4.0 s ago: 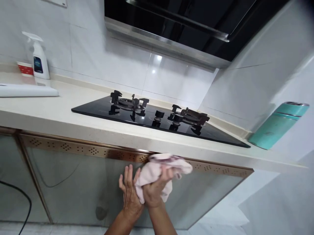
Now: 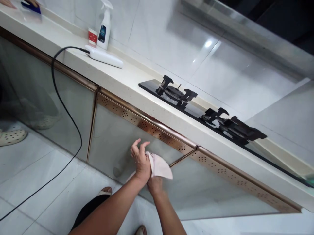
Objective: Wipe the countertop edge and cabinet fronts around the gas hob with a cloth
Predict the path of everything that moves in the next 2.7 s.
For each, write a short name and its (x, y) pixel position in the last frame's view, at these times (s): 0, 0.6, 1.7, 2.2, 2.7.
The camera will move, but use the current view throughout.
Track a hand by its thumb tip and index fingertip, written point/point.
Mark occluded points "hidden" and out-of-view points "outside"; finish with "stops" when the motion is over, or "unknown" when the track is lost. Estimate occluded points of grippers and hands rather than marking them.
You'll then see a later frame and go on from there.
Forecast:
pale pink cloth: (157, 166) (162, 170) (158, 164) (106, 123) (133, 166)
left hand: (146, 154)/(150, 144) (160, 185)/(157, 167) (164, 179)/(174, 176) (106, 127)/(99, 113) (130, 167)/(127, 155)
right hand: (145, 171)/(144, 164) (171, 166)/(168, 161) (190, 165)/(207, 164) stops

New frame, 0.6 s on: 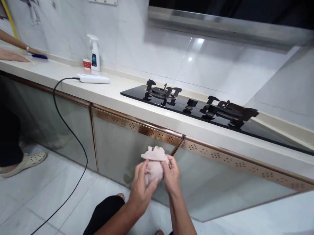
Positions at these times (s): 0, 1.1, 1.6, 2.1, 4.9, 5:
pale pink cloth: (155, 164) (157, 163) (103, 133) (135, 169) (105, 137) (114, 141)
left hand: (153, 178)/(149, 163) (164, 176)/(173, 171) (103, 136)/(95, 125) (132, 170)/(128, 159) (108, 129)/(104, 129) unknown
right hand: (162, 160)/(161, 157) (184, 158)/(198, 152) (184, 158)/(197, 153) (184, 158)/(197, 152) (181, 157)/(193, 151) (181, 157)/(192, 151)

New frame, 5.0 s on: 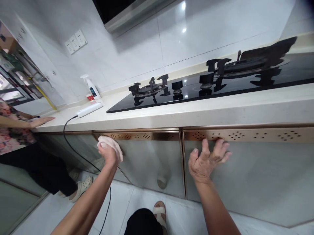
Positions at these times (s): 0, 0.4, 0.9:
pale pink cloth: (125, 154) (162, 159) (189, 184)
right hand: (195, 150)/(204, 140) (196, 151)/(205, 140) (204, 157)/(206, 147)

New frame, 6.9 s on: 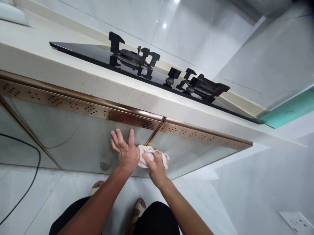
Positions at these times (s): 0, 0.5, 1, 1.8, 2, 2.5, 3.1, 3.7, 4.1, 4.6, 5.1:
pale pink cloth: (152, 157) (150, 173) (192, 176) hidden hidden hidden (148, 168) (201, 152) (152, 150) (160, 169) (158, 132)
right hand: (149, 162)/(144, 154) (153, 176)/(153, 169) (193, 173)/(203, 177) unknown

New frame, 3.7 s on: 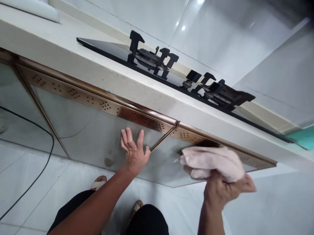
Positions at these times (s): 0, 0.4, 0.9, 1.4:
pale pink cloth: (212, 163) (158, 153) (164, 174) (169, 135)
right hand: (212, 167)/(226, 163) (152, 157)/(160, 149) (173, 173)/(182, 169) (154, 140)/(165, 134)

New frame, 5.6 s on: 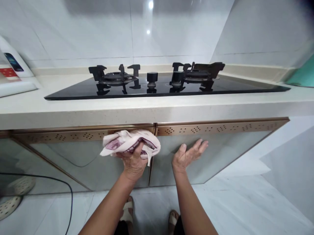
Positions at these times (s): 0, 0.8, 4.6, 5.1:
pale pink cloth: (131, 142) (106, 146) (131, 180) (85, 165)
left hand: (148, 154)/(141, 146) (116, 153)/(109, 145) (128, 179)/(129, 175) (85, 161)/(90, 156)

